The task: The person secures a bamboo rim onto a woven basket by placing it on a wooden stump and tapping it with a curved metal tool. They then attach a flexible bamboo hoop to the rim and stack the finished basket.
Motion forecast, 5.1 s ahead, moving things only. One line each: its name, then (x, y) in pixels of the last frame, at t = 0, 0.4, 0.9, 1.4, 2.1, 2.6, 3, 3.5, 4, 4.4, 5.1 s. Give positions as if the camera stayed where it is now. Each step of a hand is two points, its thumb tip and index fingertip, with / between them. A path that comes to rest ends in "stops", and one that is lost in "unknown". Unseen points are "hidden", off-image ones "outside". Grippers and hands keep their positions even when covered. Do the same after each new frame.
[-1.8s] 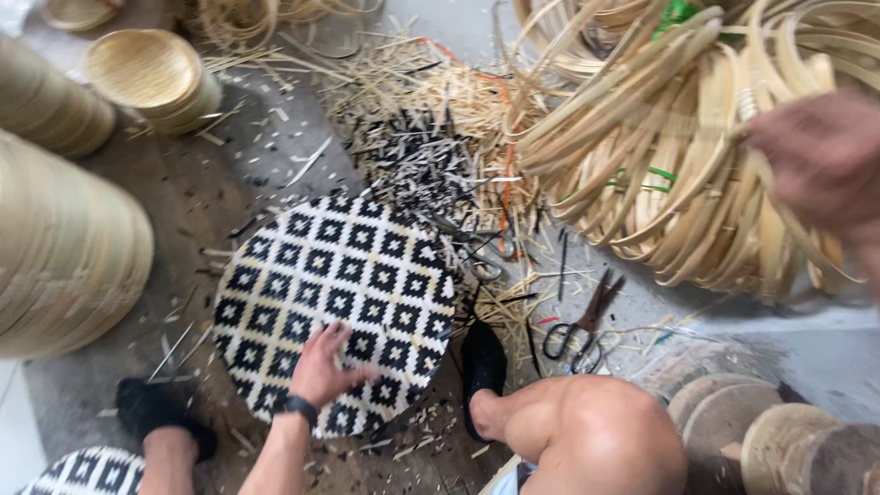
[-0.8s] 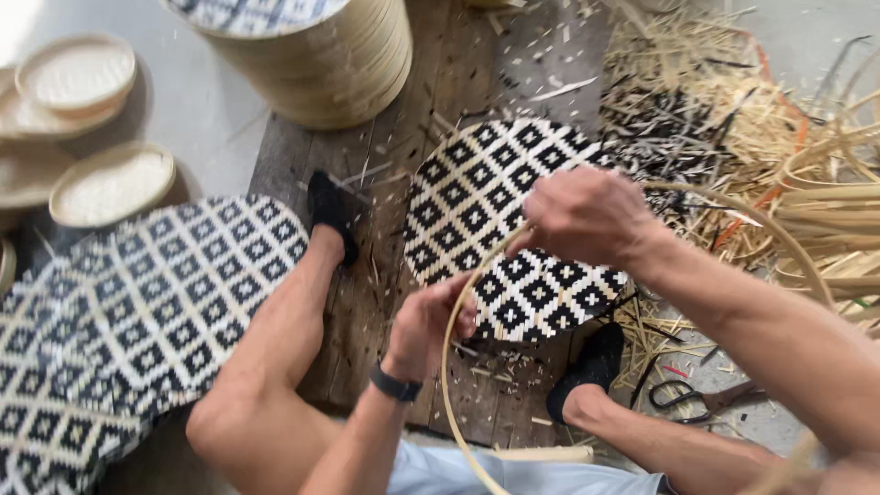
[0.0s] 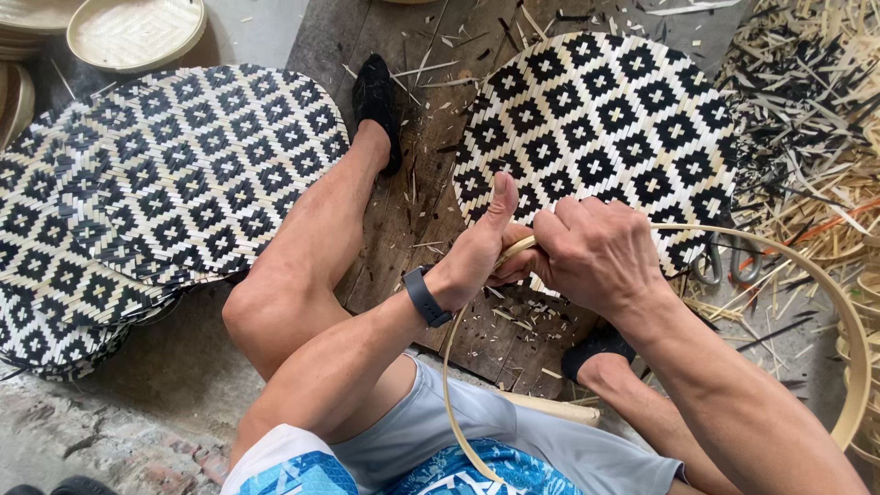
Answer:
thin bamboo hoop: (653, 371) (664, 388) (675, 377) (660, 81) (726, 346) (681, 361) (662, 311) (657, 119) (645, 196) (704, 310) (649, 375)
left hand: (494, 181)/(502, 260) (508, 181)/(516, 259) (489, 213)/(494, 259) (414, 128)/(448, 153) (540, 234)/(573, 259) (533, 212)/(547, 252) (511, 191)/(515, 237) (420, 117)/(455, 125) (447, 118)/(471, 147) (522, 182)/(542, 204) (520, 188)/(507, 255)
right hand: (506, 244)/(566, 246) (515, 260)/(573, 247) (629, 208)/(681, 247) outside/(869, 107) (610, 233)/(699, 215) (530, 240)/(601, 240) (668, 157)/(728, 195) outside/(829, 142) outside/(833, 142) (736, 157)/(809, 179) (522, 244)/(592, 245)

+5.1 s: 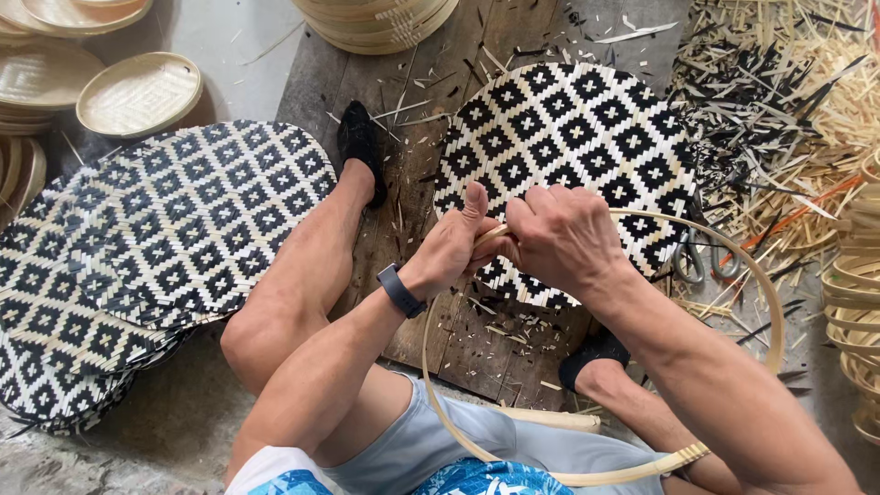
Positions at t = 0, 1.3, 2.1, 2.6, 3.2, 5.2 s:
thin bamboo hoop: (602, 345) (573, 154) (549, 178) stops
round black-and-white woven mat: (564, 183) (564, 183) (564, 183) (564, 183) (564, 183) (550, 161)
left hand: (466, 190)/(468, 254) (390, 148)/(406, 169) (445, 183)/(437, 158) (445, 181)/(436, 173) (446, 174)/(441, 169) unknown
right hand: (477, 241)/(540, 236) (762, 138)/(738, 165) (648, 200)/(655, 184) (645, 212)/(652, 203) (642, 209)/(648, 205) (477, 272)/(490, 230)

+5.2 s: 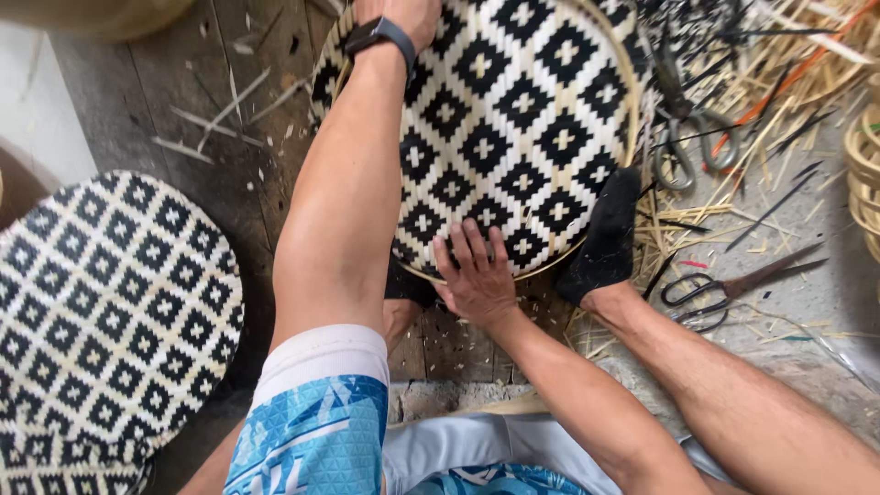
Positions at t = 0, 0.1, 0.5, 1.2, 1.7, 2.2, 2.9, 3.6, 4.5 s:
thin bamboo hoop: (492, 131) (491, 128) (488, 139) (487, 151) (483, 161) (485, 159) (504, 165) (511, 160) (496, 141)
round black-and-white woven mat: (488, 131) (488, 124) (483, 133) (490, 149) (487, 157) (481, 158) (502, 165) (509, 161) (496, 143)
right hand: (438, 282)/(435, 238) (428, 283)/(440, 235) outside (600, 31)/(570, 72) outside (375, 35)/(443, 48) (343, 92)/(415, 83) (358, 81)/(420, 65) (581, 252)/(559, 239)

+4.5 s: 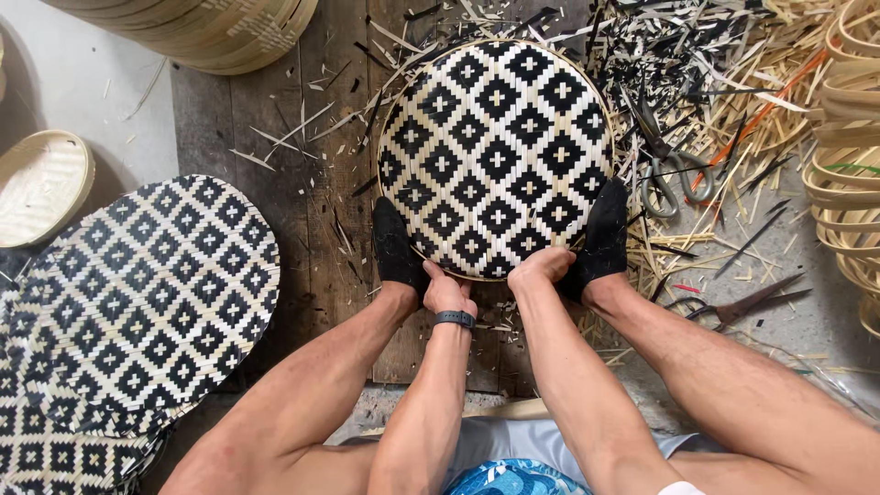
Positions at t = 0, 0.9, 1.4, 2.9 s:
thin bamboo hoop: (495, 159) (487, 179) (494, 143) (496, 196)
round black-and-white woven mat: (495, 159) (487, 179) (494, 146) (495, 202)
left hand: (425, 261)/(446, 262) (354, 176)/(362, 202) (363, 162)/(374, 160) (488, 259)/(487, 213)
right hand: (571, 257)/(553, 253) (642, 134)/(654, 143) (628, 109)/(613, 121) (517, 191)/(527, 138)

